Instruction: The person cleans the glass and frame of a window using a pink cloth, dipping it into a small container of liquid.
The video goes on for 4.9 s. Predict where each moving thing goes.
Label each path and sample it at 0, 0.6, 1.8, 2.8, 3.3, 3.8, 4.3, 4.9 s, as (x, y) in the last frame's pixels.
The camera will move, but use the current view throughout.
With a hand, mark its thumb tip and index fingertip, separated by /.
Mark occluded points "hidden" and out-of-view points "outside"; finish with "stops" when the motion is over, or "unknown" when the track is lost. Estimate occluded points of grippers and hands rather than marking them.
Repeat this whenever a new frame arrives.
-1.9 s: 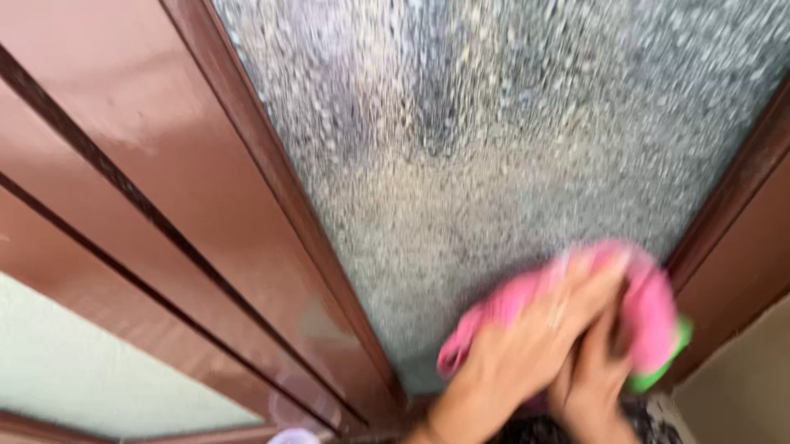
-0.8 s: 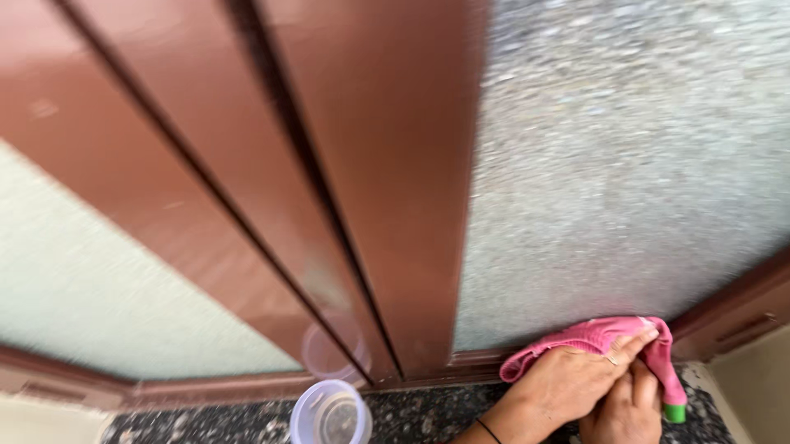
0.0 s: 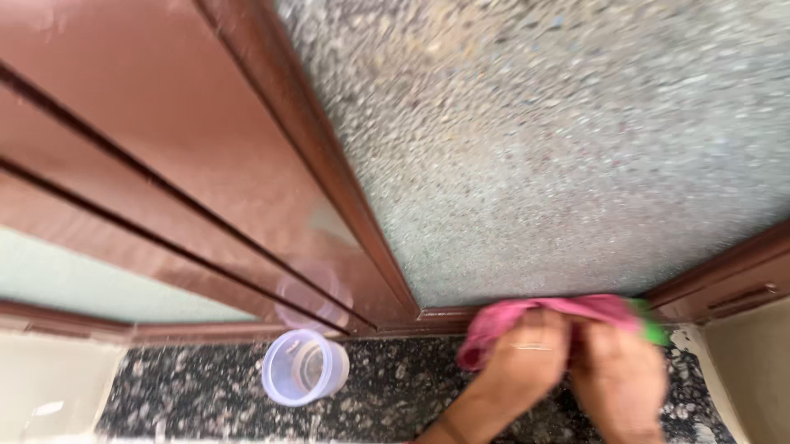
pink cloth with green trim: (562, 316) (490, 327) (486, 330) (663, 356) (606, 337) (517, 354) (484, 355) (400, 342)
left hand: (546, 342)/(549, 308) (475, 349)/(474, 331) (466, 358)/(466, 320) (647, 367)/(648, 348) (634, 365)/(635, 336) (512, 376)/(510, 337) (511, 370)/(509, 334) (404, 367)/(404, 334)
right hand: (578, 342)/(582, 313) (512, 370)/(503, 330) (498, 363)/(488, 324) (695, 395)/(697, 351) (656, 371)/(665, 329) (564, 378)/(542, 334) (548, 373)/(531, 331) (433, 373)/(425, 332)

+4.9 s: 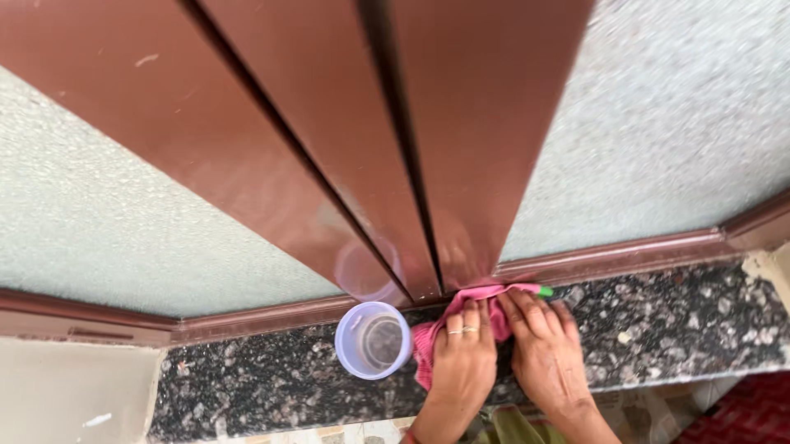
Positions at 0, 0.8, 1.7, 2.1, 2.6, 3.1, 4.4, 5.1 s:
pink cloth with green trim: (475, 308) (485, 332) (424, 212) (444, 280) (440, 242) (454, 298) (433, 321) (286, 355)
small translucent plastic container: (374, 340) (373, 348) (626, 318) (641, 312) stops
left hand: (485, 335)/(478, 298) (447, 338)/(467, 320) (457, 213)/(414, 193) (468, 288)/(448, 283) (486, 268)/(455, 244) (466, 310)/(452, 281) (435, 344)/(422, 323) (244, 362)/(237, 362)
right hand: (523, 336)/(505, 291) (371, 402)/(350, 378) (612, 341)/(625, 303) (519, 343)/(535, 318) (496, 325)/(491, 283) (468, 346)/(471, 309) (465, 369)/(444, 334) (436, 370)/(400, 348)

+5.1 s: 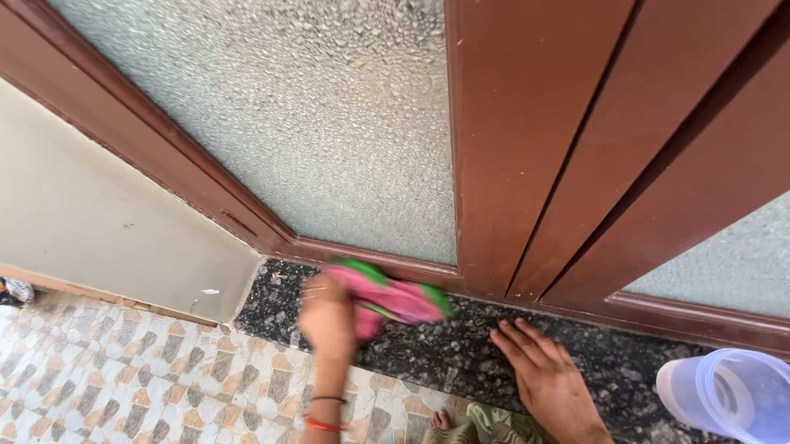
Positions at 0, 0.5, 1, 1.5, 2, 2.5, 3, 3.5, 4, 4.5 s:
pink cloth with green trim: (383, 297) (440, 289) (343, 269) (306, 257) (314, 263) (301, 268) (236, 225) (376, 280) (350, 276) (389, 284)
left hand: (349, 287)/(343, 285) (450, 313)/(446, 287) (369, 290)/(368, 270) (311, 259)/(301, 245) (327, 274)/(315, 268) (298, 253)/(281, 251) (238, 199)/(234, 191) (403, 299)/(391, 279) (346, 280)/(339, 277) (389, 292)/(386, 291)
right hand: (518, 365)/(494, 331) (462, 337)/(453, 310) (456, 316)/(448, 285) (463, 322)/(451, 280) (459, 317)/(455, 278) (466, 320)/(455, 279) (467, 314)/(466, 280) (467, 315)/(464, 277) (470, 318)/(460, 276) (470, 321)/(457, 278)

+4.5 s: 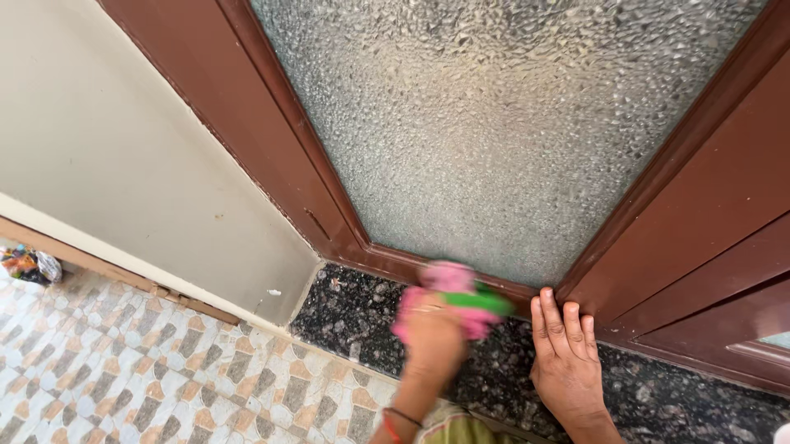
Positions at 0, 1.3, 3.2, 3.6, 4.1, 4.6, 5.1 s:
pink cloth with green trim: (452, 303) (464, 319) outside outside (590, 315) outside outside
left hand: (452, 313)/(447, 311) (471, 329)/(444, 312) outside outside (622, 306)/(584, 257) outside outside
right hand: (546, 350)/(535, 303) (541, 347)/(530, 301) (756, 70)/outside outside (621, 361)/(629, 327) outside outside

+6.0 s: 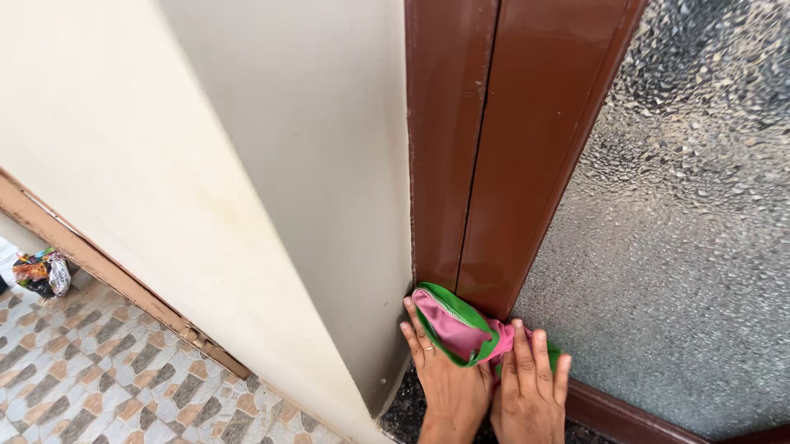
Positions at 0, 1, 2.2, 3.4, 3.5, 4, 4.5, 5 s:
pink cloth with green trim: (469, 331) (442, 97) (422, 196) (429, 324) (427, 330) (445, 348) (454, 388) (289, 254)
left hand: (489, 341)/(465, 308) (445, 107)/(405, 67) (433, 214)/(390, 156) (443, 342)/(424, 323) (447, 349)/(426, 337) (452, 374)/(444, 348) (411, 368)/(440, 336) (302, 272)/(296, 248)
right hand: (499, 374)/(509, 341) (415, 225)/(444, 192) (411, 302)/(422, 267) (449, 382)/(449, 369) (455, 389)/(454, 374) (464, 417)/(468, 404) outside/(451, 420) (311, 300)/(310, 274)

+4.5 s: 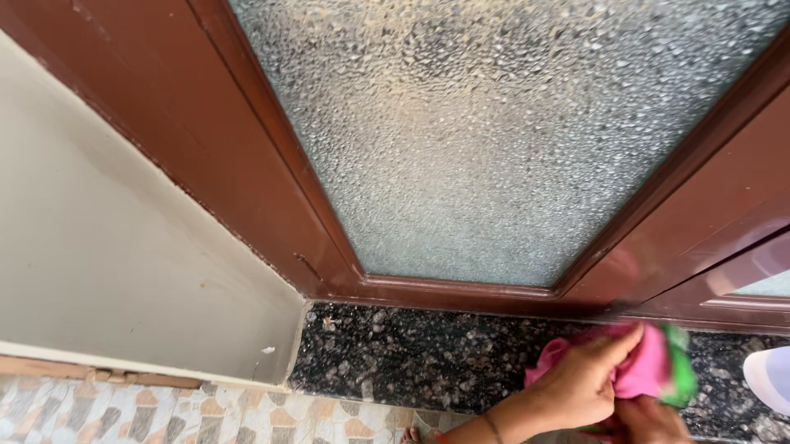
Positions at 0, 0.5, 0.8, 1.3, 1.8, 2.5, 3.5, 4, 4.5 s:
pink cloth with green trim: (623, 360) (364, 295) (415, 300) (560, 320) (719, 375) (676, 348) (539, 344) (700, 279) outside
left hand: (604, 372)/(619, 322) (401, 313)/(376, 285) (450, 310)/(429, 290) (583, 349)/(590, 318) (642, 324)/(647, 297) (654, 343)/(666, 320) (563, 315)/(568, 298) (611, 351)/(607, 318) (743, 327)/(734, 235)
right hand: (609, 418)/(603, 382) (416, 336)/(399, 305) (492, 332)/(468, 305) (619, 377)/(625, 328) (769, 384)/(772, 375) (602, 360)/(602, 341) (510, 367)/(503, 347) (662, 310)/(694, 292) (763, 188)/outside

